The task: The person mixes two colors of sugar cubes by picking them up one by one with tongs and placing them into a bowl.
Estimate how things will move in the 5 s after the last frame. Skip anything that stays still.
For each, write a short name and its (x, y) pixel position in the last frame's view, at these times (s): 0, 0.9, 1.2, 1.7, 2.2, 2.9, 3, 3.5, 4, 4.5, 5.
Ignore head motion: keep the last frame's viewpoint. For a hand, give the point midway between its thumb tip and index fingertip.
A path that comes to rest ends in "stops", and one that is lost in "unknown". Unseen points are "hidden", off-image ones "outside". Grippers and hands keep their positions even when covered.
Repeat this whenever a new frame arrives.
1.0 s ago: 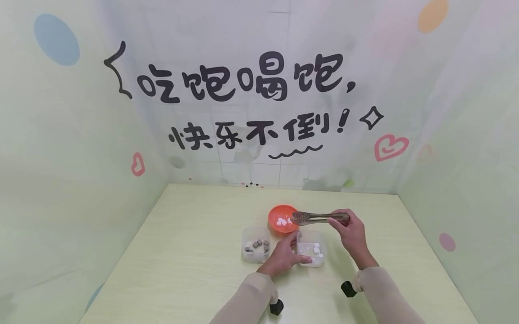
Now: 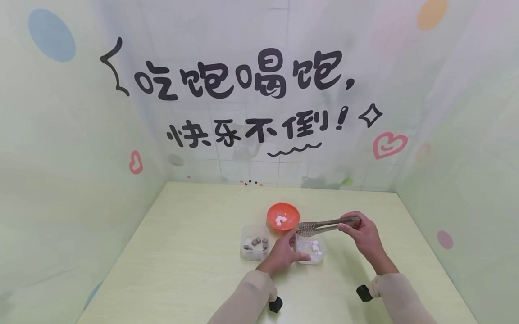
metal tongs: (328, 225) (326, 239) (325, 241) (325, 240) (327, 232) (329, 221) (327, 220) (323, 214) (318, 210) (317, 209) (320, 214)
white sugar cube: hidden hidden hidden hidden (303, 240) (301, 223) (299, 221) (296, 213) (291, 209) (282, 215) (282, 215)
right hand: (332, 222) (326, 234) (325, 235) (326, 235) (331, 229) (334, 218) (333, 217) (328, 213) (322, 209) (321, 209) (325, 212)

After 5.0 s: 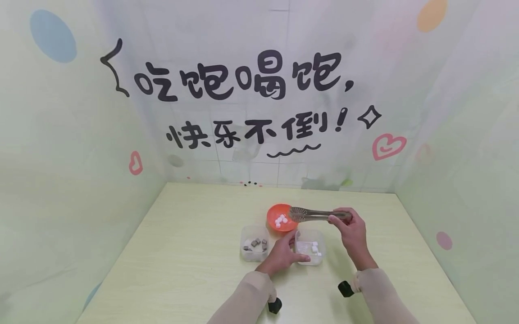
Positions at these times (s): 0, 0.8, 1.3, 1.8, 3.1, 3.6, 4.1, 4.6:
metal tongs: (319, 215) (325, 228) (329, 234) (328, 238) (327, 236) (329, 230) (327, 222) (323, 218)
white sugar cube: (315, 249) (315, 249) (315, 249) hidden (304, 242) (302, 232) (299, 223) (295, 218)
right hand: (324, 213) (331, 224) (333, 230) (329, 233) (328, 233) (334, 227) (333, 221) (327, 216)

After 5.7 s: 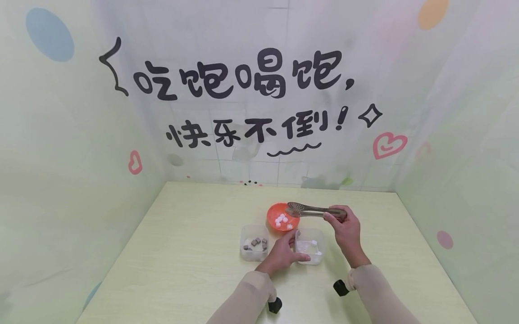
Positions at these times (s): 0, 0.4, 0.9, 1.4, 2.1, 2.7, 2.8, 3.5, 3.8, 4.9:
metal tongs: (315, 212) (319, 212) (324, 216) (328, 225) (330, 238) (328, 241) (327, 242) (328, 242) (326, 242) (330, 232)
white sugar cube: (314, 242) (314, 242) (314, 242) (314, 242) (314, 242) (314, 242) (314, 242) (314, 242) (312, 244) (304, 233)
right hand: (319, 211) (323, 212) (327, 216) (332, 224) (333, 236) (327, 239) (326, 240) (325, 241) (323, 240) (335, 230)

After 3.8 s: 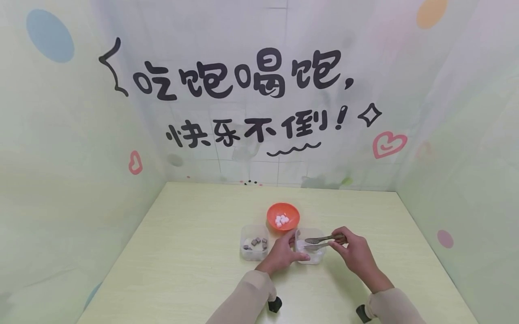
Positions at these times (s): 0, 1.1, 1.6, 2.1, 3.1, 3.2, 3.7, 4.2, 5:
metal tongs: (326, 241) (330, 232) (327, 224) (325, 216) (319, 212) (319, 212) (324, 217) (327, 225) (327, 232)
white sugar cube: (311, 244) (303, 233) (301, 222) (297, 214) (292, 210) (292, 211) (287, 220) stops
right hand: (323, 240) (334, 229) (331, 223) (328, 216) (323, 212) (323, 212) (328, 215) (331, 222) (332, 227)

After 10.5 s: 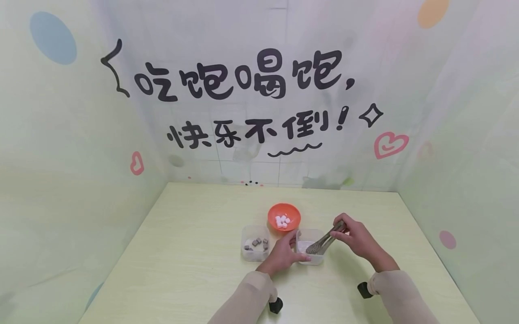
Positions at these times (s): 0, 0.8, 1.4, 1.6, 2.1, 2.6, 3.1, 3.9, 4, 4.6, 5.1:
metal tongs: (326, 238) (329, 233) (330, 223) (328, 219) (321, 213) (315, 211) (315, 211) (325, 220) (326, 221) (328, 232) (325, 239)
white sugar cube: (309, 251) (306, 243) (303, 229) (302, 224) (294, 215) (288, 213) (283, 218) hidden hidden hidden hidden
right hand: (325, 230) (333, 224) (337, 216) (335, 215) (327, 209) (320, 207) (321, 208) (331, 214) (332, 216) (334, 225) (328, 230)

